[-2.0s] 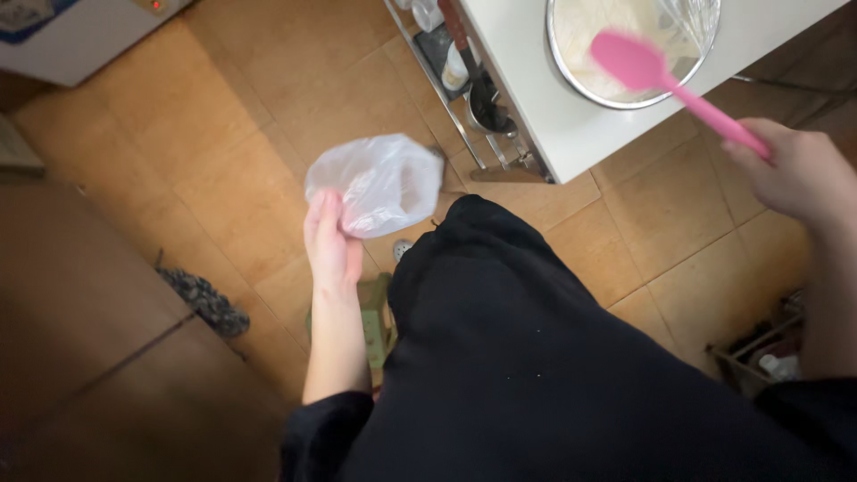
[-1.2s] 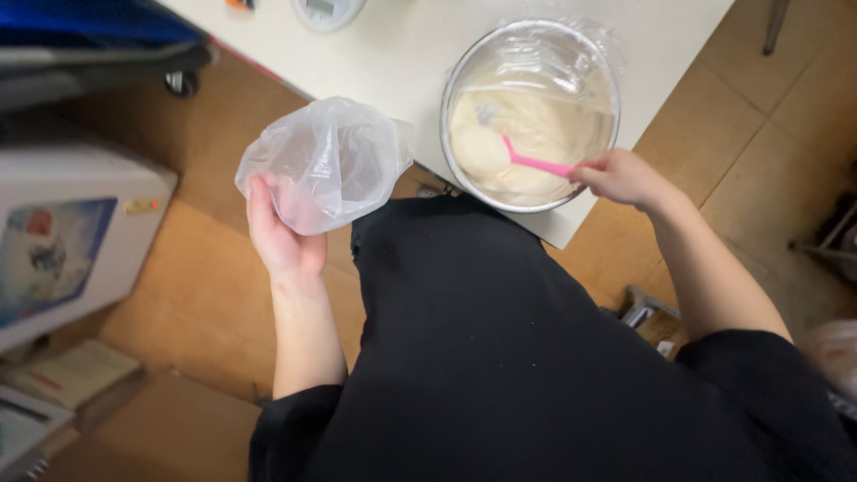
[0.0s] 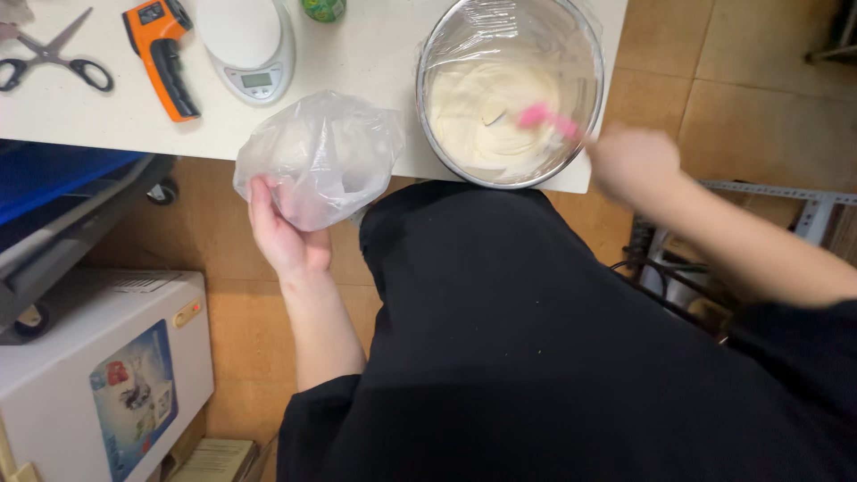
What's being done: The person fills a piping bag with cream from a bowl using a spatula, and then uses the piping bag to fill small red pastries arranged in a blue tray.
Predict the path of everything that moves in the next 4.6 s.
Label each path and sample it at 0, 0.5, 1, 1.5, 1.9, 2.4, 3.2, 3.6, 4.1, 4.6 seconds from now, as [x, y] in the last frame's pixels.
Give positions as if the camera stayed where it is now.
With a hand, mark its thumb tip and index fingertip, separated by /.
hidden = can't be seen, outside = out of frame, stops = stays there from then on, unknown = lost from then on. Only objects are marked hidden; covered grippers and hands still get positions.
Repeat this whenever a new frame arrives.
clear plastic piping bag: [321, 158] [331, 152] [348, 151] [385, 138] [383, 149] [262, 147] [182, 44] [202, 27] [209, 128] [194, 195]
pink spatula: [562, 126] [540, 119] [541, 109] [539, 126] [572, 137] stops
steel bowl of cream: [510, 90] [510, 93] [523, 90] [529, 80] [522, 89] stops
left hand: [256, 185]/[272, 169] [262, 176]/[282, 179] [283, 175]/[302, 152] [303, 142]/[322, 146] [334, 137]/[342, 135] [166, 131]/[204, 122] [269, 93]/outside [255, 65]/outside [275, 158]/[281, 104] [270, 211]/[269, 160]
right hand: [587, 152]/[567, 129] [574, 159]/[551, 140] [571, 144]/[557, 128] [563, 157]/[558, 130] [433, 165]/[411, 165] [305, 175]/[272, 143] [265, 148]/[282, 125] [297, 121]/[299, 139] [190, 132]/[163, 65] [219, 177]/[214, 161]

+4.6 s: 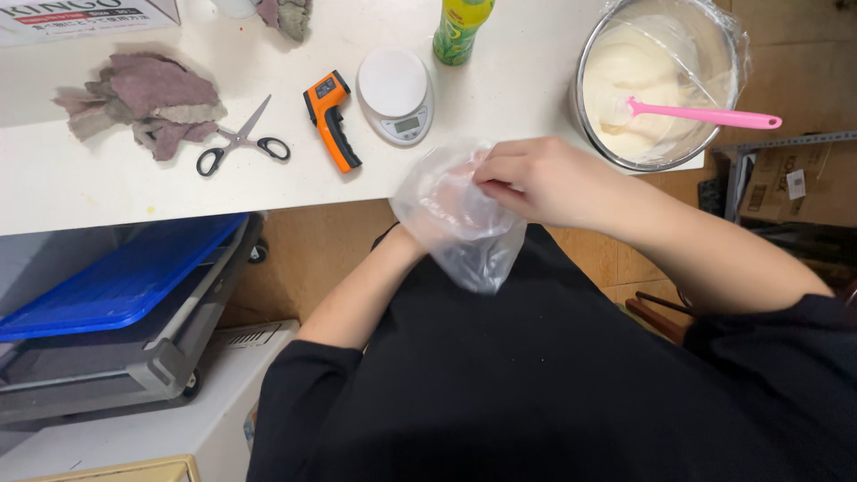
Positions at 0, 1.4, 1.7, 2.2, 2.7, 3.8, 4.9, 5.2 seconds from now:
clear plastic piping bag: [459, 214] [491, 164] [485, 151] [486, 144] [487, 111] [592, 65] [592, 73] [559, 77]
pink spatula: [690, 114] [678, 115] [643, 128] [652, 117] [604, 148] [684, 73] [640, 143] [731, 131]
steel bowl of cream: [659, 83] [659, 83] [659, 83] [659, 83] [654, 68] [687, 42] stops
left hand: [512, 218]/[517, 173] [532, 190]/[502, 124] [525, 170]/[483, 111] [523, 149]/[468, 101] [523, 119]/[466, 64] [649, 88]/outside [647, 109]/[593, 4] [604, 90]/[542, 18]
right hand: [496, 192]/[488, 181] [739, 119]/[745, 106] [712, 143]/[735, 129] [732, 119]/[746, 133] [678, 134]/[682, 148] [842, 103]/outside [820, 168]/[820, 122] outside

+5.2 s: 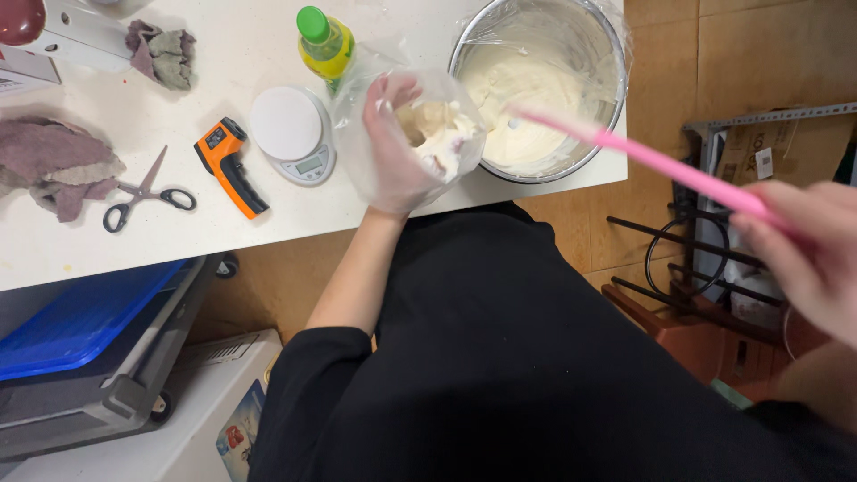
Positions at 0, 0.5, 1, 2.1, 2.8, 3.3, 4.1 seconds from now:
clear plastic piping bag: [412, 134] [382, 151] [369, 147] [431, 115] [368, 145] [360, 156] [366, 161]
pink spatula: [636, 151] [533, 107] [510, 157] [511, 137] [586, 119] [553, 144] [524, 140]
steel bowl of cream: [537, 88] [532, 95] [502, 91] stops
left hand: [464, 143]/[382, 78] [433, 157]/[342, 105] [419, 154]/[325, 101] [491, 139]/[405, 52] [423, 152]/[317, 93] [413, 166]/[304, 118] [423, 161]/[318, 110]
right hand: [725, 218]/[720, 199] [569, 133]/[584, 145] [565, 174]/[564, 191] [606, 209]/[602, 160] [650, 151]/[662, 149] [598, 158]/[611, 162] [580, 171]/[572, 183]

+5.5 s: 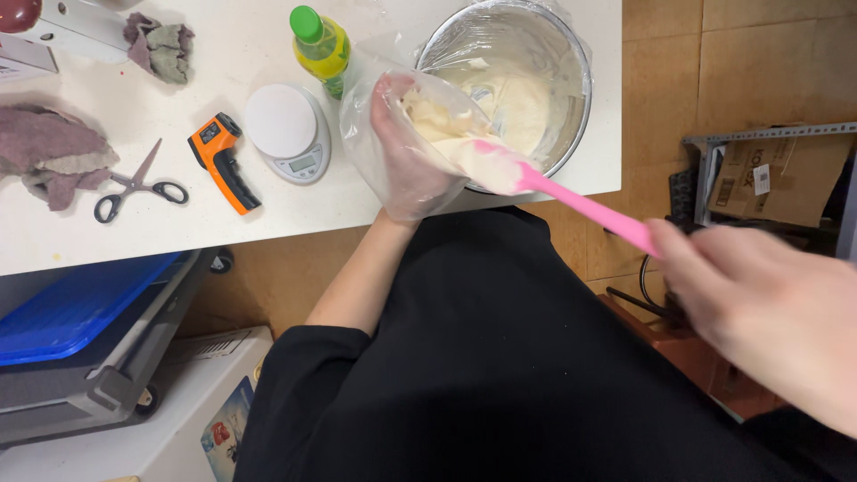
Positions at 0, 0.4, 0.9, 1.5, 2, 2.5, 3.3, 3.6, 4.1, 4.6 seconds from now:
clear plastic piping bag: [418, 134] [406, 107] [427, 101] [453, 95] [487, 109] [497, 111] [469, 113] [455, 113] [440, 111] [459, 125]
pink spatula: [562, 195] [585, 133] [522, 152] [567, 170] [665, 138] [597, 178] [587, 123] [541, 157] [540, 165] [641, 137]
left hand: [487, 151]/[382, 80] [441, 134]/[345, 31] unknown
right hand: [685, 286]/[667, 228] [613, 157]/[620, 158] [547, 159]/[548, 168] [616, 200]/[608, 207] [732, 196]/[728, 180] [665, 248]/[666, 206] [623, 147]/[628, 135] [567, 162]/[571, 153] [588, 179]/[583, 181] [719, 183]/[713, 167]

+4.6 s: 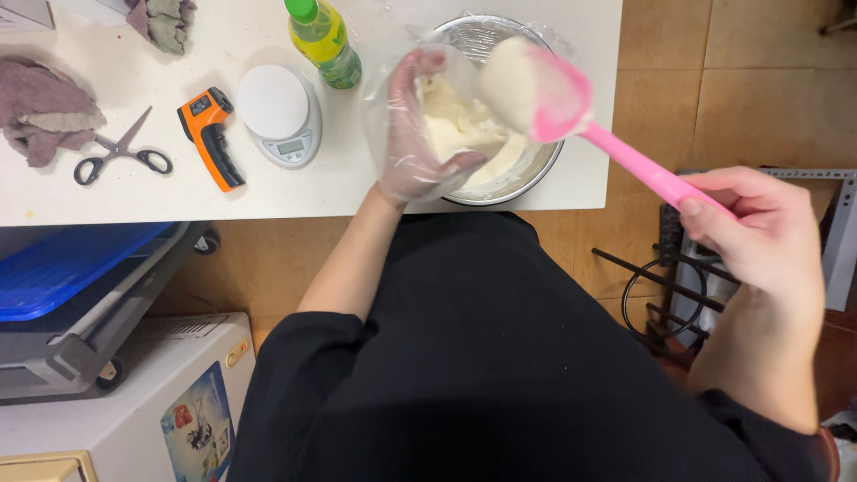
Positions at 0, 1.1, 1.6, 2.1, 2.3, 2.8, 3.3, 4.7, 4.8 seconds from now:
clear plastic piping bag: [439, 118] [440, 117] [449, 98] [483, 93] [503, 93] [538, 71] [530, 49] [560, 49] [571, 43]
pink spatula: [609, 145] [565, 156] [521, 162] stops
left hand: [485, 160]/[415, 54] [480, 146]/[413, 52] [487, 114]/[419, 26] [503, 114]/[466, 38] [497, 143]/[485, 104] [504, 100]/[518, 69] [462, 53]/[471, 5] [468, 82]/[475, 46] [464, 81]/[476, 47]
right hand: [685, 201]/[681, 186] [603, 188]/[600, 182] [579, 160]/[569, 151] [590, 91]/[584, 99] [620, 65]/[618, 74] [679, 91]/[663, 91] [628, 93]/[594, 73] [700, 3]/outside outside

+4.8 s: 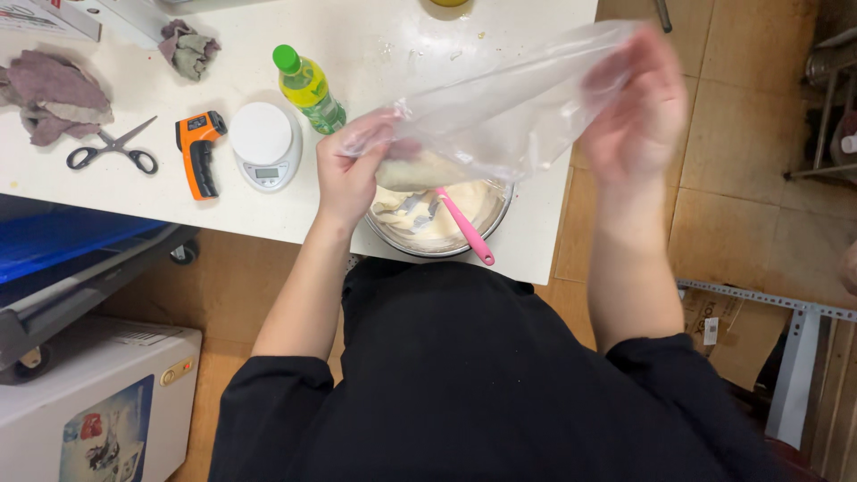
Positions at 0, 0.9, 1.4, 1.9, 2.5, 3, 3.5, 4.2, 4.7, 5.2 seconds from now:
clear plastic piping bag: [475, 123] [475, 116] [456, 141] [471, 147] [474, 154] [453, 153] [446, 145] [450, 183] [477, 185] [514, 190]
left hand: [386, 136]/[399, 111] [472, 129]/[484, 74] [466, 197]/[467, 159] [459, 168]/[464, 158] [460, 179]/[459, 152] [486, 166]/[452, 136] [438, 175]/[408, 132] [454, 171]/[451, 180] [505, 212]/[523, 216] [482, 218]/[472, 188]
right hand: [637, 83]/[642, 36] [450, 124]/[448, 115] [421, 187]/[405, 116] [448, 138]/[449, 128] [429, 204]/[420, 153] [413, 177]/[410, 167] [422, 134]/[411, 141] [421, 154]/[415, 155] [514, 158]/[490, 179] [559, 167]/[535, 169]

